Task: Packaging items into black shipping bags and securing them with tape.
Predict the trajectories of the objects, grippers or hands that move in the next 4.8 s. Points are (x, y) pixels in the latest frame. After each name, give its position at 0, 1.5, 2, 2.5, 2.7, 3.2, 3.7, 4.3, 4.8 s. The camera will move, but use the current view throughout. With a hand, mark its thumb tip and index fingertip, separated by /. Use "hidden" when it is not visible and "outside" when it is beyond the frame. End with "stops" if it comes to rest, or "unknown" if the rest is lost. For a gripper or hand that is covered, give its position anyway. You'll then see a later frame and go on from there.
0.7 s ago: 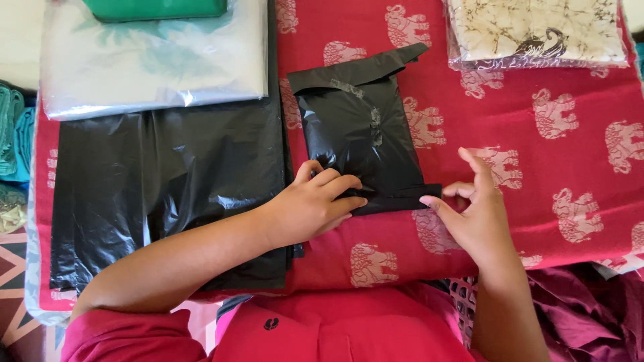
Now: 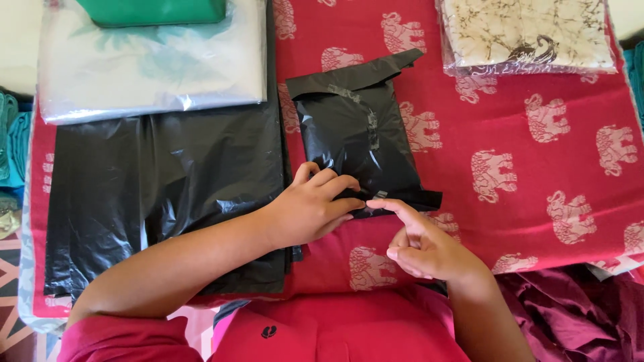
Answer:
right hand: (392, 256)/(373, 202) (391, 237)/(368, 208) (400, 234)/(372, 210) (400, 260)/(367, 257) (392, 251)/(388, 227) (375, 218)/(374, 220) (374, 226)/(380, 224) (404, 214)/(400, 202) (384, 212)/(379, 201)

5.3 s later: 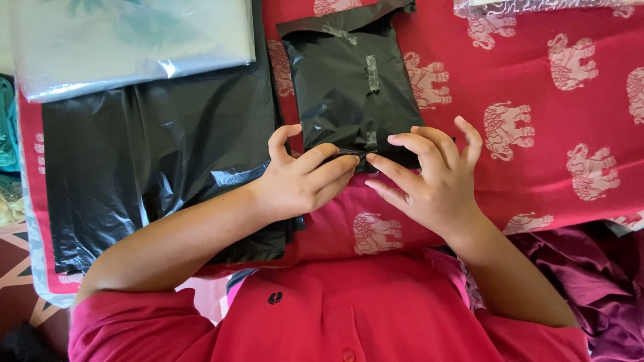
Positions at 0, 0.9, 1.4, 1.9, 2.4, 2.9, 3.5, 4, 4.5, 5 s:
black plastic taped parcel: (355, 88) (356, 80) (357, 84) (357, 86) (356, 85) (348, 87) (344, 90) (333, 104) (335, 134) (350, 148)
left hand: (349, 168)/(349, 168) (337, 153)/(350, 145) (338, 153)/(347, 151) (341, 156)/(347, 156) (340, 155)/(347, 155) (348, 169)/(337, 161) (310, 205)/(329, 167) (283, 174)/(287, 150) (279, 191)/(263, 145) (283, 155)/(260, 122)
right hand: (376, 173)/(370, 158) (399, 150)/(392, 144) (376, 168)/(378, 149) (379, 169)/(381, 154) (384, 165)/(391, 155) (387, 160)/(388, 158) (361, 221)/(356, 181) (402, 27)/(391, 6) (403, 127)/(410, 121) (421, 175)/(432, 150)

